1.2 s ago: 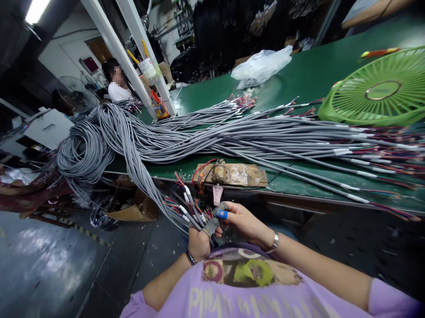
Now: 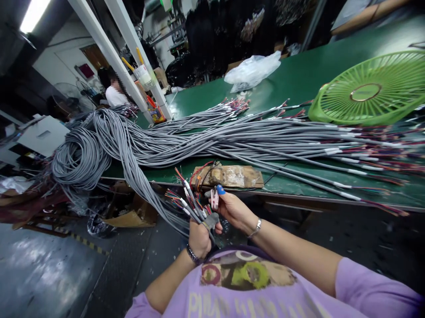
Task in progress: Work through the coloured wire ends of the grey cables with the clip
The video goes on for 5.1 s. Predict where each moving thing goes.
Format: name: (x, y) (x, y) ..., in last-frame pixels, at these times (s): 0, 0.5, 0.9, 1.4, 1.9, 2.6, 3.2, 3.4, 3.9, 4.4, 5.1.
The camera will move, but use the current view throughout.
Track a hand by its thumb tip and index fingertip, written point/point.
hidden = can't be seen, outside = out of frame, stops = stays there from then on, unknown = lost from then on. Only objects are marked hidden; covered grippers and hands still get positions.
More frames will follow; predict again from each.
bunch of grey cables with coloured wire ends: (193, 210) (188, 220) (170, 233) (189, 235) (203, 229) (168, 226) (199, 222) (204, 225) (187, 224) stops
left hand: (216, 212)/(218, 222) (211, 219)/(215, 227) (187, 231)/(192, 237) (218, 237)/(216, 245) (232, 241)/(227, 239) (190, 225)/(194, 235) (219, 225)/(222, 235) (225, 231)/(222, 246) (207, 219)/(212, 231) (211, 221)/(214, 233) (211, 222)/(213, 234)
right hand: (217, 186)/(211, 196) (232, 197)/(230, 205) (260, 218)/(260, 221) (252, 230)/(249, 232) (212, 240)/(219, 235) (231, 224)/(234, 226) (219, 225)/(225, 227) (215, 223)/(223, 225) (214, 225)/(221, 231) (211, 220)/(215, 223) (212, 217)/(216, 223)

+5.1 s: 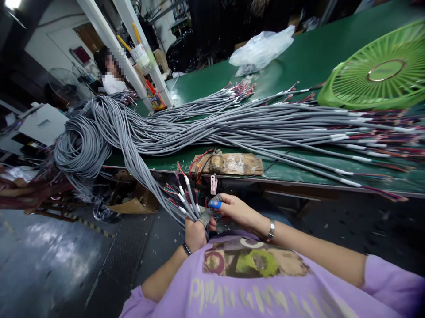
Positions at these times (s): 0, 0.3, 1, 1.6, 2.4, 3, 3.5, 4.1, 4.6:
bunch of grey cables with coloured wire ends: (190, 209) (190, 210) (188, 210) (195, 209) (190, 204) (196, 200) (191, 204) (194, 202) (188, 207)
left hand: (210, 208)/(212, 219) (210, 207)/(213, 219) (208, 208)/(211, 221) (214, 214)/(215, 225) (215, 211)/(214, 220) (217, 202)/(218, 212) (215, 205)/(216, 215) (215, 200)/(218, 211) (210, 203)/(214, 216)
right hand: (211, 203)/(214, 208) (211, 204)/(215, 210) (213, 206)/(217, 210) (212, 206)/(216, 202) (215, 184)/(213, 195) (215, 177)/(211, 185) (216, 180)/(212, 186) (217, 175)/(210, 183) (218, 178)/(211, 184)

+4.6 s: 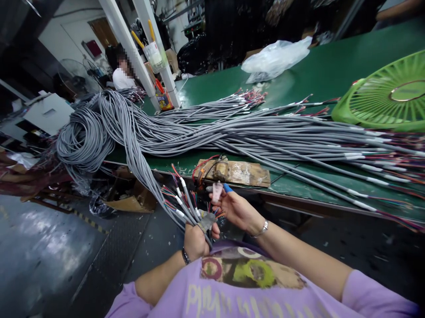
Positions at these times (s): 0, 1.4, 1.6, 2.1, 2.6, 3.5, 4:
bunch of grey cables with coloured wire ends: (188, 213) (192, 216) (199, 216) (188, 216) (192, 208) (200, 215) (190, 217)
left hand: (211, 211)/(214, 225) (214, 215)/(220, 229) (219, 221)/(222, 236) (211, 213)/(213, 226) (216, 209)/(216, 217) (221, 221)/(222, 236) (212, 216)/(216, 224)
right hand: (222, 185)/(214, 191) (221, 214)/(218, 218) (216, 217)/(219, 221) (218, 214)/(221, 219) (219, 183)/(215, 193) (217, 218)/(220, 222) (212, 216)/(216, 219)

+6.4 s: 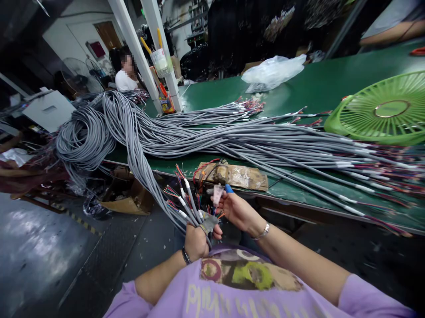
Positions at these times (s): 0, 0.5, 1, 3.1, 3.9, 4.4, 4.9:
left hand: (215, 214)/(217, 223) (216, 209)/(218, 220) (216, 213)/(218, 224) (213, 206)/(217, 218) (217, 208)/(219, 220) (215, 215)/(218, 225) (213, 215)/(216, 226)
right hand: (223, 186)/(216, 195) (221, 184)/(214, 193) (222, 185)/(214, 193) (220, 187)/(206, 198) (222, 186)/(204, 198) (214, 212)/(216, 215) (213, 210)/(215, 215)

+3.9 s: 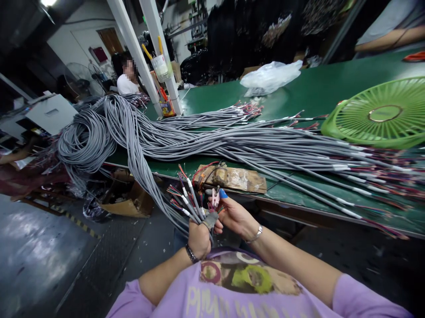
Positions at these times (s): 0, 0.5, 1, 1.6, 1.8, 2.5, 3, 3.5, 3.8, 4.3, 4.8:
bunch of grey cables with coloured wire ends: (194, 210) (193, 216) (188, 218) (194, 216) (191, 213) (196, 209) (195, 211) (196, 217) (194, 218) stops
left hand: (216, 210)/(218, 222) (214, 217)/(217, 228) (212, 217)/(215, 229) (216, 221)/(218, 229) (214, 216)/(214, 227) (218, 213)/(218, 222) (216, 216)/(216, 225) (215, 221)/(217, 232) (214, 221)/(215, 232) stops
right hand: (221, 188)/(203, 200) (213, 214)/(215, 217) (212, 213)/(214, 218) (214, 211)/(214, 219) (221, 202)/(216, 210) (219, 187)/(215, 194) (223, 186)/(214, 194) (214, 218)/(214, 222) (211, 219)/(215, 223) (214, 214)/(217, 221) (212, 218)/(216, 221)

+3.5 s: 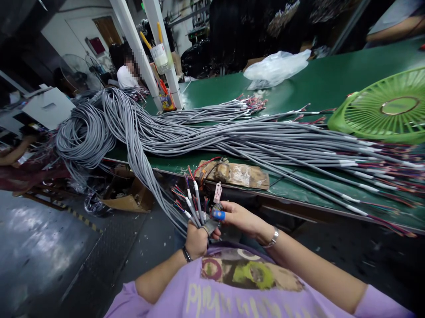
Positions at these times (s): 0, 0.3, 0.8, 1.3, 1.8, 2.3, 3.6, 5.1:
bunch of grey cables with coloured wire ends: (197, 213) (195, 214) (192, 213) (193, 213) (193, 212) (190, 214) (195, 203) (198, 216)
left hand: (216, 217)/(218, 228) (215, 217)/(216, 228) (212, 215)/(213, 226) (215, 216)/(215, 226) (214, 215)/(215, 226) (214, 218)/(213, 229) (216, 209)/(216, 215) (220, 221)/(219, 235)
right hand: (215, 214)/(215, 218) (213, 215)/(217, 220) (215, 210)/(218, 217) (213, 214)/(217, 217) (213, 208)/(218, 214) (222, 198)/(224, 203) (222, 184)/(213, 193) (217, 217)/(218, 222)

